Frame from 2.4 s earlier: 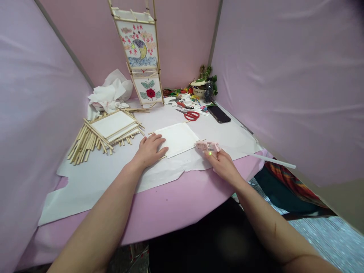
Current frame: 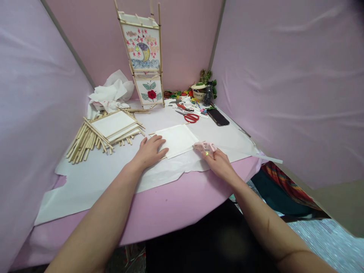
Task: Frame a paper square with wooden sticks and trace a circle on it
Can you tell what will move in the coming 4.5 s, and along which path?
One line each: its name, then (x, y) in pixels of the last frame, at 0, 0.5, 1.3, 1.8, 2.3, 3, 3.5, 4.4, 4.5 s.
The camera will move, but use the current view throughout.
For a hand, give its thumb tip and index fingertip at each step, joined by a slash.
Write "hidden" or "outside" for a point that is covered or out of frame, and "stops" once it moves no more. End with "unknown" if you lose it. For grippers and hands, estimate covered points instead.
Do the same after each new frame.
pink hot glue gun: (205, 148) (217, 134) (218, 136) stops
right hand: (202, 151)/(203, 152) (212, 137)/(212, 142) (220, 139)/(219, 140) (181, 167)/(181, 158) (178, 168)/(180, 154) (176, 164)/(180, 150) (169, 173)/(169, 159) (173, 164)/(172, 149) (184, 156)/(182, 146)

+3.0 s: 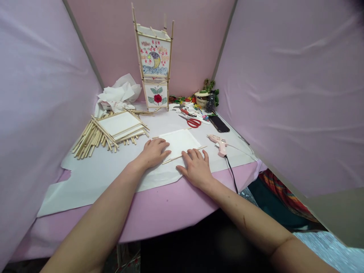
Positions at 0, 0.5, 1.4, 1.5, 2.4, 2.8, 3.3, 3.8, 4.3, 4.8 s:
left hand: (170, 151)/(170, 146) (170, 151)/(170, 146) (170, 151)/(170, 146) (169, 151)/(169, 143) (193, 169)/(193, 158) (193, 169)/(193, 158) (193, 169)/(193, 159) (193, 169)/(193, 158) (192, 170)/(191, 160) (190, 164)/(188, 161)
right hand: (178, 166)/(182, 153) (172, 174)/(173, 160) (176, 165)/(176, 151) (187, 158)/(185, 149) (197, 157)/(190, 151) (205, 152)/(198, 145) (197, 156)/(190, 150) (196, 156)/(190, 151) (199, 156)/(193, 152) (199, 155)/(193, 151)

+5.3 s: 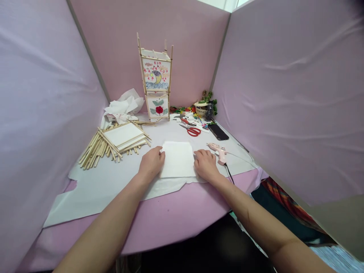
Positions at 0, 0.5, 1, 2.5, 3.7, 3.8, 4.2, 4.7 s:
pink hot glue gun: (219, 151) (219, 151) (219, 151) (195, 168) (193, 169) (193, 169) (195, 172) (196, 173)
left hand: (162, 153)/(162, 149) (177, 161)/(174, 158) (176, 162)/(172, 156) stops
right hand: (198, 160)/(194, 155) (197, 153)/(195, 144) (197, 156)/(192, 153) (193, 175)/(201, 188) (191, 176)/(200, 190) (192, 176)/(200, 190) (195, 178)/(202, 191) (195, 180)/(198, 190)

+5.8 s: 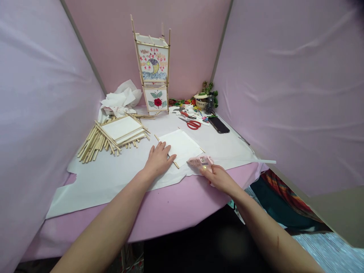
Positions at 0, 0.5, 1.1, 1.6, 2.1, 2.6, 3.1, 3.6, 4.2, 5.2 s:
pink hot glue gun: (202, 162) (206, 159) (210, 157) (213, 155) (215, 155) (216, 153) (216, 150) (213, 149) (213, 148) (202, 156)
right hand: (200, 168)/(208, 180) (204, 165)/(210, 176) (207, 162)/(213, 174) (210, 159)/(215, 171) (211, 158)/(216, 170) (213, 157)/(218, 170) (214, 154)/(218, 167) (210, 154)/(216, 164) (211, 154)/(216, 165) (202, 161)/(203, 167)

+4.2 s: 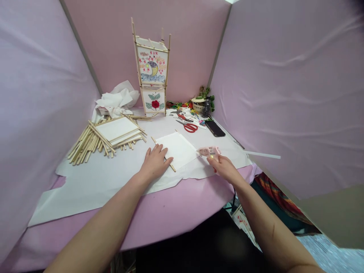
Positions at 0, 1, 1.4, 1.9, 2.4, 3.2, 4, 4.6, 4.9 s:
pink hot glue gun: (210, 152) (200, 159) (195, 160) (205, 151) (209, 150) (214, 147) stops
left hand: (171, 158)/(168, 151) (171, 158)/(168, 151) (171, 158)/(168, 151) (172, 158)/(168, 151) (168, 155)/(161, 146) (162, 146)/(155, 140) (163, 150)/(164, 150) (162, 153)/(159, 152) (159, 155)/(159, 151)
right hand: (208, 157)/(213, 169) (198, 165)/(199, 170) (194, 167)/(194, 170) (201, 157)/(201, 163) unknown

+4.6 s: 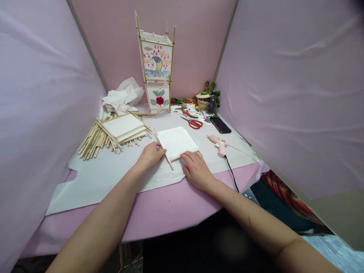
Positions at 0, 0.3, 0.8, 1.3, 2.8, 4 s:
left hand: (167, 148)/(164, 148) (165, 151)/(164, 147) (194, 170)/(198, 167) (193, 174)/(196, 165) (197, 173)/(190, 156) (188, 168)/(182, 152)
right hand: (186, 166)/(179, 157) (182, 165)/(175, 158) (203, 163)/(196, 158) (199, 160)/(192, 153) (192, 155)/(185, 151) (196, 156)/(189, 148)

